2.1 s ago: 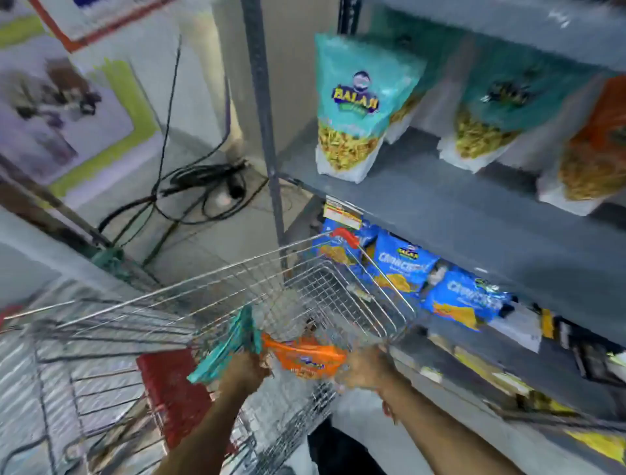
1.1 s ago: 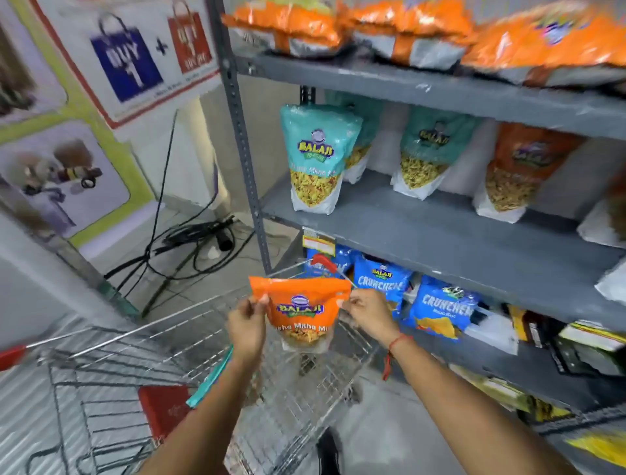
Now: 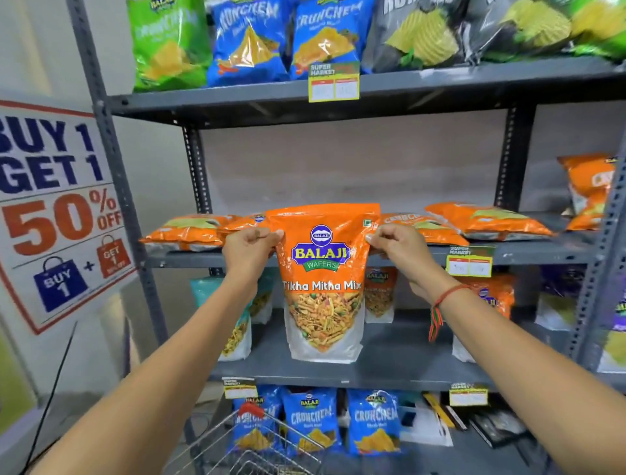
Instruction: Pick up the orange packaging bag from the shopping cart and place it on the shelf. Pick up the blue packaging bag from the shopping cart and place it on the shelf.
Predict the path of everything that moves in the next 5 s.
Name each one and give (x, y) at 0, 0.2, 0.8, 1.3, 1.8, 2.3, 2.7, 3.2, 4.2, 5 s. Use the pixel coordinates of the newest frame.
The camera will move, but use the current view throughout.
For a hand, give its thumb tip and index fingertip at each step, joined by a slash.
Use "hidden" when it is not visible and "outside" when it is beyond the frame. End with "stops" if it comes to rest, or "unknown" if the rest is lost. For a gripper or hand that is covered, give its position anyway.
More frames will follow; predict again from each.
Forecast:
orange Balaji snack pouch: (324, 283) (341, 307) (394, 321) stops
teal-blue Balaji snack pouch: outside outside outside outside outside outside outside outside (235, 340) (289, 293)
left hand: (280, 230)/(279, 240) (304, 262)/(302, 267) (371, 298)/(369, 303) (372, 293)/(371, 296) (326, 294)/(315, 295) (104, 436)/(93, 444) outside outside (195, 308)/(196, 317) (253, 244)/(253, 251)
right hand: (366, 235)/(369, 249) (381, 263)/(384, 276) (421, 298)/(425, 307) (420, 295)/(418, 300) (377, 276)/(385, 281) (206, 385)/(207, 374) outside outside (268, 308)/(285, 321) (321, 256)/(319, 267)

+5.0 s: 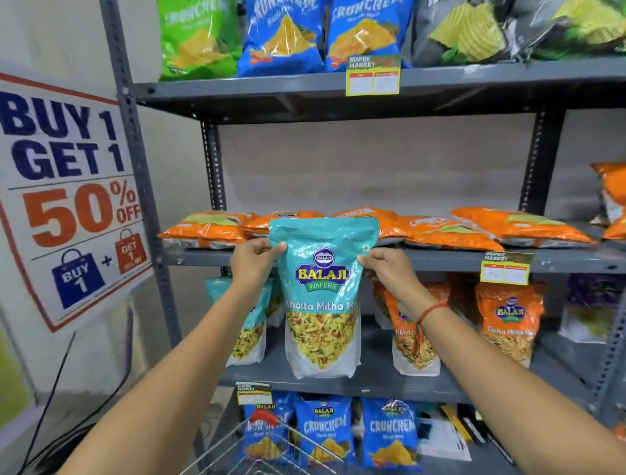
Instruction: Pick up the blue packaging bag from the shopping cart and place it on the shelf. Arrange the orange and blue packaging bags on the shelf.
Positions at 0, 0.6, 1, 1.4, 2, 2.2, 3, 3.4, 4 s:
teal-blue Balaji snack pouch: (323, 296) (326, 320) (333, 318) (335, 320) (331, 325) (334, 323) stops
left hand: (286, 242)/(285, 250) (300, 297)/(300, 302) (312, 293)/(308, 300) (324, 316)/(308, 308) (324, 356)/(311, 344) (326, 355)/(312, 344) (410, 366)/(389, 351) (412, 360)/(398, 348) (460, 363)/(452, 355)
right hand: (358, 258)/(355, 269) (349, 302)/(356, 314) (356, 304)/(354, 310) (347, 322)/(354, 318) (335, 361)/(340, 346) (341, 364)/(355, 341) (437, 370)/(448, 355) (429, 365)/(432, 349) (487, 376)/(496, 364)

